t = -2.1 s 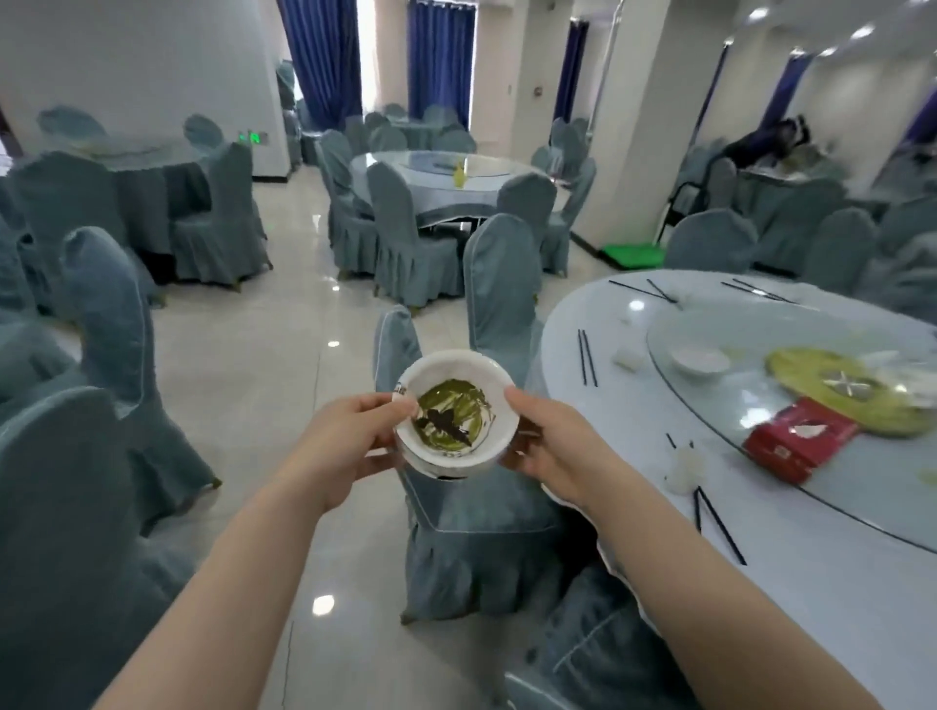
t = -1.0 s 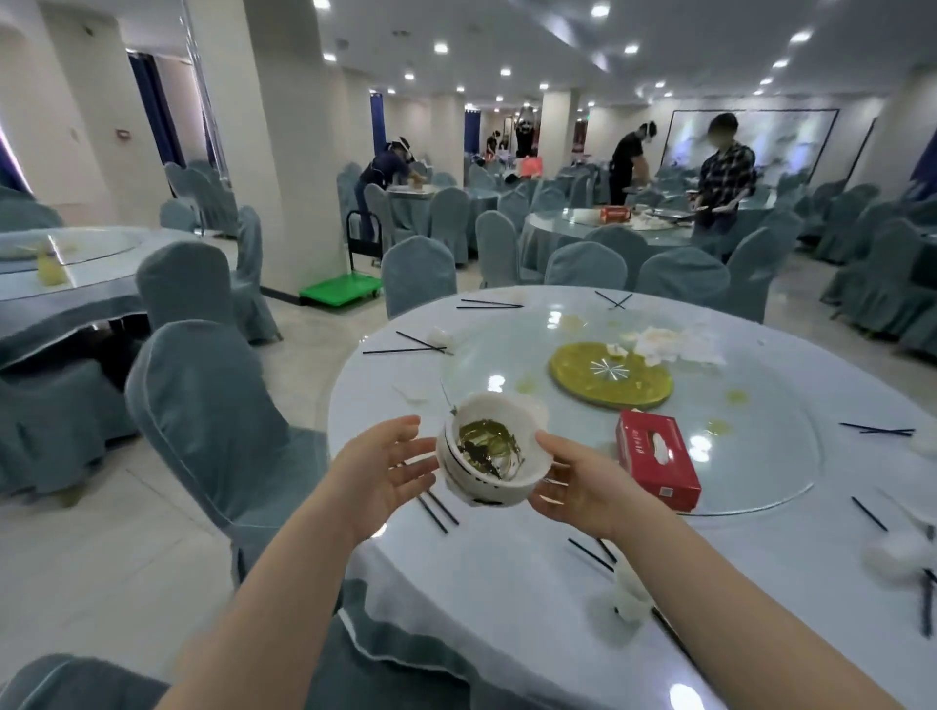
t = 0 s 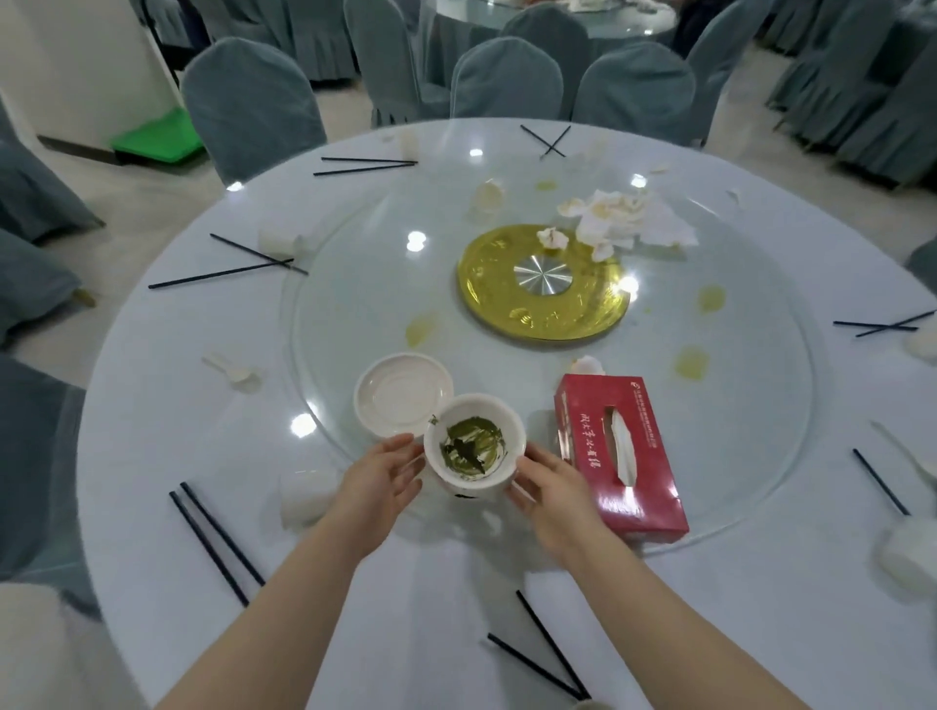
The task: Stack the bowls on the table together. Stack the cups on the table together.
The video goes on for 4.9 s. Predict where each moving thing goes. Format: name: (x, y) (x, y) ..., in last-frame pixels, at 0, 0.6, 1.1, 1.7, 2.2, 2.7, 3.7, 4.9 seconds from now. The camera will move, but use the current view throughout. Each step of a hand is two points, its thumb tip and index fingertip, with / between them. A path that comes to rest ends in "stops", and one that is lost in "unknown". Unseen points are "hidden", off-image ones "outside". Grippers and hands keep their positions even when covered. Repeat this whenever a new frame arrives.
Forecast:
small white cup: (307, 496) (324, 495) (257, 683) outside hidden hidden hidden outside
left hand: (409, 458)/(413, 438) (342, 504)/(318, 460) (255, 645)/(248, 611) outside unknown
right hand: (510, 463)/(510, 445) (528, 515)/(515, 515) outside/(560, 659) unknown

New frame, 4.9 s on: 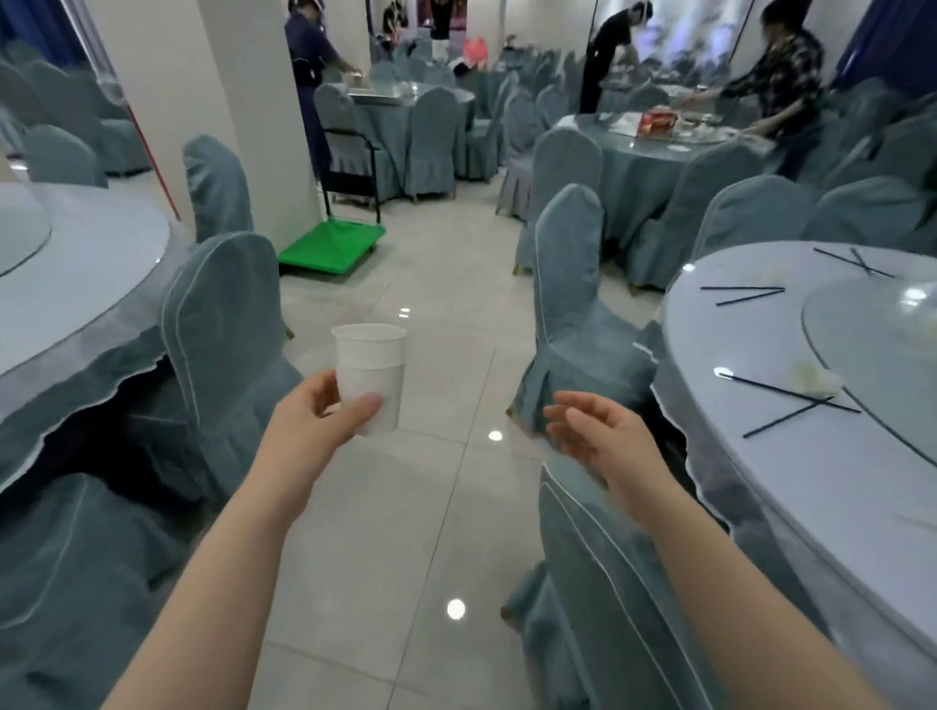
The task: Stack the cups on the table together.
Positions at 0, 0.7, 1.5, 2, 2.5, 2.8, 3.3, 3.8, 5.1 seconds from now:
small white cup: (370, 395) (506, 246) (637, 234) (702, 256) (690, 251) (668, 225) (654, 209) (653, 221) (500, 167)
small white cup: (369, 347) (515, 221) (651, 219) (716, 242) (701, 238) (679, 212) (664, 199) (661, 212) (508, 161)
small white cup: (817, 381) (817, 381) (817, 381) (803, 380) (785, 343) (761, 300) (763, 267) (781, 270) (550, 156)
small white cup: (775, 272) (775, 272) (775, 272) (775, 272) (775, 272) (775, 272) (775, 272) (775, 272) (541, 152)
left hand: (376, 398)/(369, 371) (509, 244)/(508, 235) (639, 231)/(643, 229) (705, 254)/(708, 251) (693, 249)/(694, 247) (669, 224)/(670, 220) (657, 209)/(657, 204) (656, 219)/(652, 218) (503, 175)/(501, 159)
right hand: (567, 416)/(555, 402) (624, 339)/(623, 323) (734, 344)/(742, 333) (820, 383)/(805, 349) (770, 338)/(794, 315) (736, 293)/(768, 277) (743, 255)/(775, 249) (768, 263)/(792, 254) (545, 152)/(554, 143)

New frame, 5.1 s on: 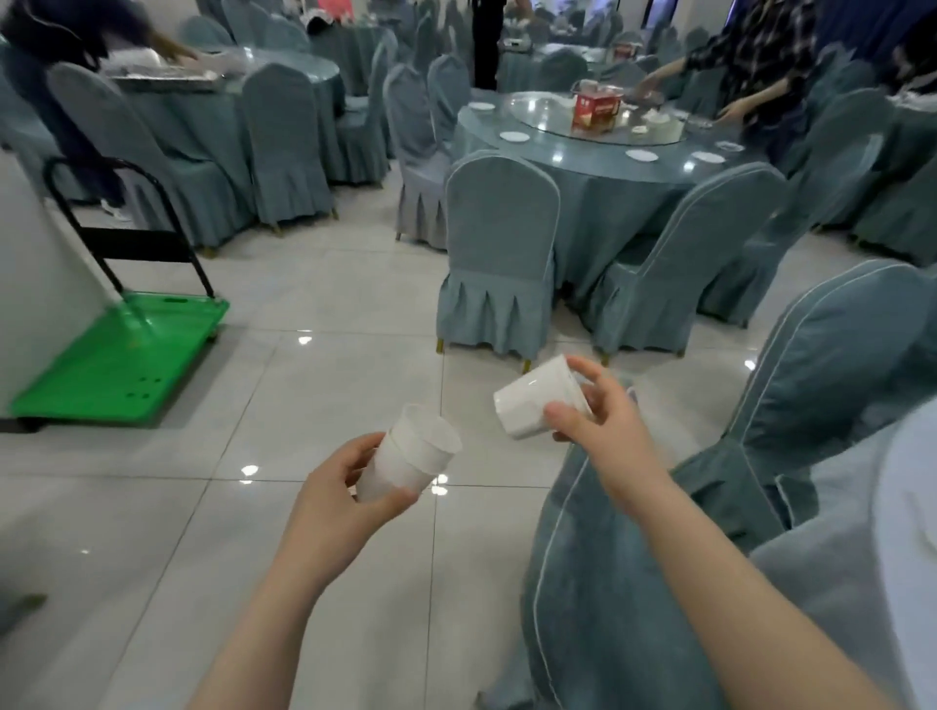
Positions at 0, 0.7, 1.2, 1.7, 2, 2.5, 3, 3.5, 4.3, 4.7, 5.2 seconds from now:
small white cup: (398, 468) (338, 305) (442, 242) (586, 208) (683, 202) (799, 182) outside outside outside outside outside
small white cup: (553, 392) (375, 277) (465, 222) (607, 185) (702, 184) (820, 165) outside outside outside outside outside
small white cup: (530, 404) (364, 294) (460, 238) (602, 203) (696, 202) hidden hidden hidden hidden hidden hidden
left hand: (413, 495)/(397, 439) (348, 323)/(345, 289) (445, 251)/(452, 237) (580, 209)/(597, 211) (683, 206)/(699, 203) (791, 194)/(808, 176) (935, 202)/outside outside outside outside outside
right hand: (545, 409)/(563, 358) (382, 295)/(383, 274) (462, 245)/(471, 226) (597, 211)/(620, 193) (688, 207)/(712, 191) (823, 211)/(845, 203) outside outside outside outside outside

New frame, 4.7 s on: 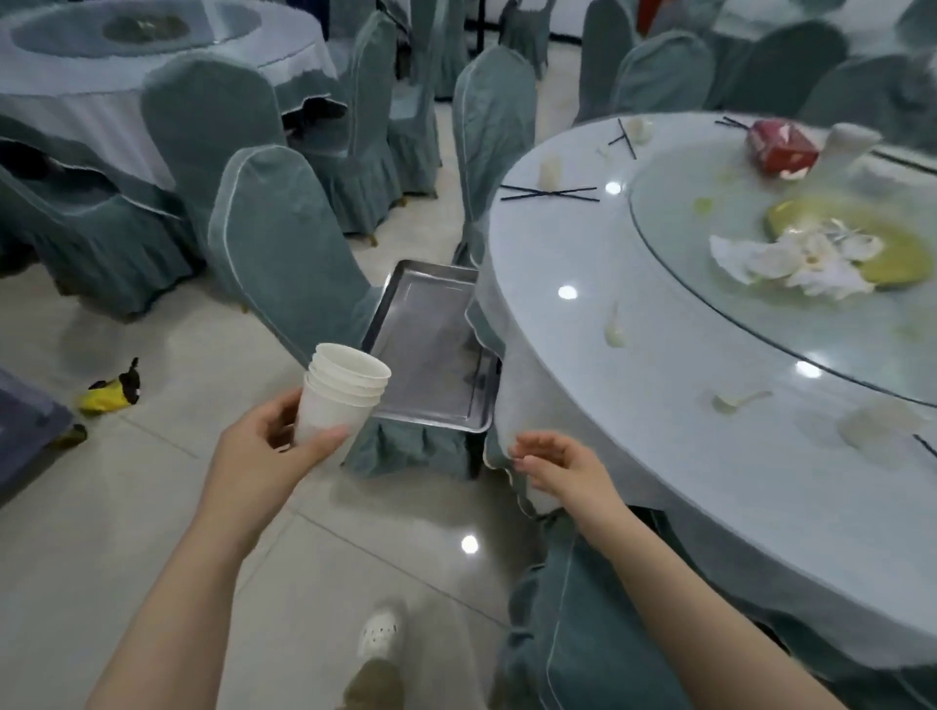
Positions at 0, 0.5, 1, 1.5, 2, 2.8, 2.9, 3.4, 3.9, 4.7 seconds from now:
small white cup: (331, 419) (529, 300) (651, 249) (657, 261) (582, 234) (509, 226) (519, 223) (599, 198) (644, 225) (662, 218)
small white cup: (351, 366) (562, 274) (684, 228) (689, 244) (616, 225) hidden hidden hidden hidden hidden
small white cup: (878, 426) (878, 426) (881, 419) (827, 408) (659, 243) (549, 247) (559, 247) (628, 203) (668, 226) (684, 215)
round glass turntable with gold center: (842, 242) (842, 242) (842, 242) (842, 242) (842, 242) (842, 242) (842, 242) (842, 242) (842, 227) (849, 213)
left hand: (342, 431)/(325, 387) (528, 314)/(532, 279) (647, 259)/(661, 234) (655, 268)/(667, 247) (583, 250)/(594, 218) (513, 245)/(528, 212) (524, 243)/(539, 210) (602, 207)/(612, 184) (643, 231)/(654, 212) (660, 223)/(670, 205)
right hand: (521, 460)/(518, 442) (658, 435)/(662, 413) (828, 402)/(857, 390) (812, 393)/(829, 366) (666, 224)/(697, 190) (545, 232)/(560, 202) (558, 229)/(571, 205) (717, 322)/(743, 321) (781, 361)/(793, 341) (774, 328)/(793, 323)

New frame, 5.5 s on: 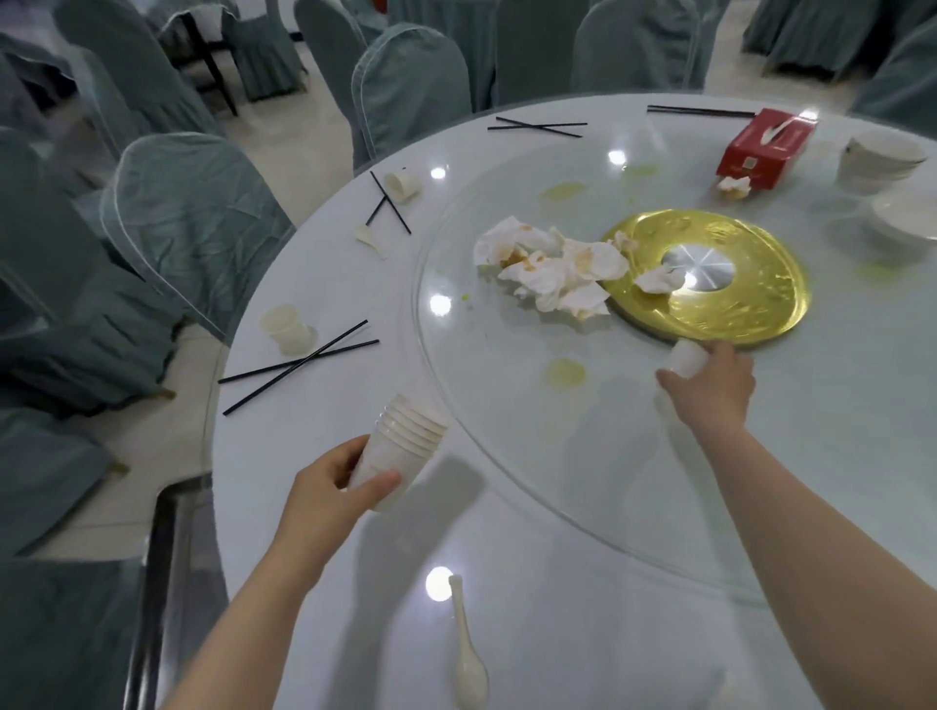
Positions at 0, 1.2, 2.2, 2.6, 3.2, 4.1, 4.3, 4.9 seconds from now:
small white cup: (385, 468) outside outside outside outside outside (31, 167) (155, 148)
small white cup: (688, 360) hidden hidden hidden outside outside outside (109, 89)
small white cup: (287, 328) (287, 328) (287, 328) (287, 328) (287, 328) (287, 328) (287, 328) (272, 286)
left hand: (393, 478)/(387, 440) outside outside outside outside outside (26, 170)/(41, 147) (151, 148)/(166, 131)
right hand: (661, 370)/(702, 352) outside outside outside outside (49, 307)/(55, 298) (138, 305)/(155, 303) (251, 276)/(252, 283)

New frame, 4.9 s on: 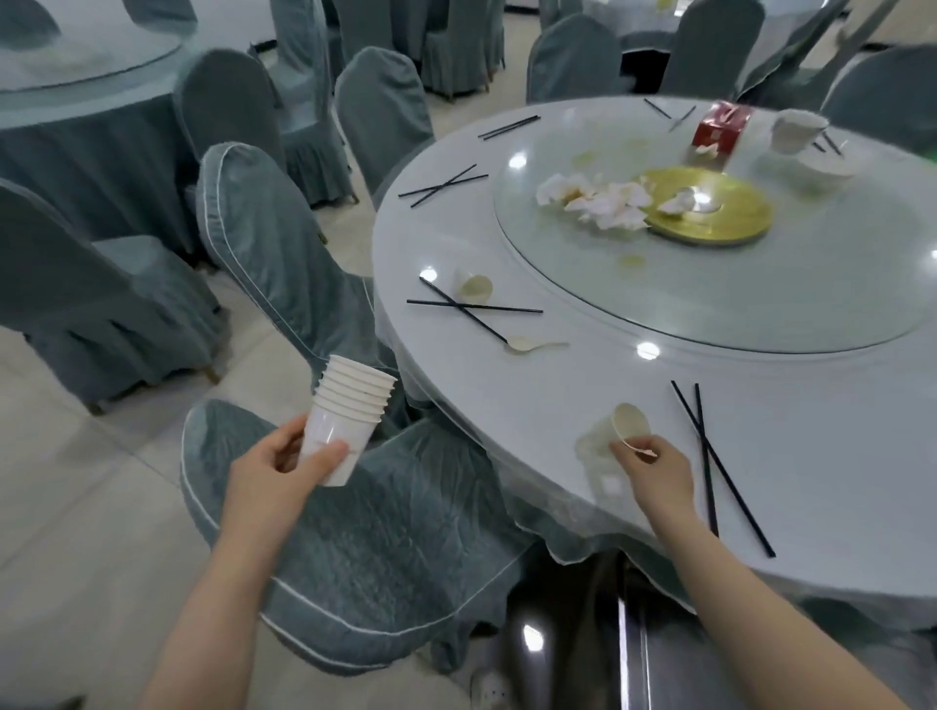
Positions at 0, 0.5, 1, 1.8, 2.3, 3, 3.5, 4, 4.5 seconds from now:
small white cup: (334, 444) (30, 453) outside outside (143, 138) (314, 111) (273, 93) (172, 51) (199, 52)
small white cup: (360, 373) (56, 370) hidden hidden hidden hidden hidden hidden hidden
small white cup: (621, 432) (295, 391) outside (56, 208) (192, 115) (355, 99) (314, 77) (211, 44) hidden
small white cup: (473, 285) (473, 285) (473, 285) (473, 285) (473, 285) (471, 281) (400, 193) (217, 42) (228, 43)
left hand: (342, 446)/(318, 409) (44, 462)/(3, 416) outside (25, 252)/outside (148, 149)/(144, 118) (314, 118)/(320, 98) (272, 96)/(283, 78) (175, 62)/(178, 38) (199, 63)/(211, 41)
right hand: (612, 441)/(619, 447) (279, 411)/(297, 374) outside (136, 234)/(138, 221) (289, 249)/(294, 249) (460, 282)/(486, 265) (381, 197)/(410, 181) (214, 48)/(220, 26) (228, 25)/(234, 24)

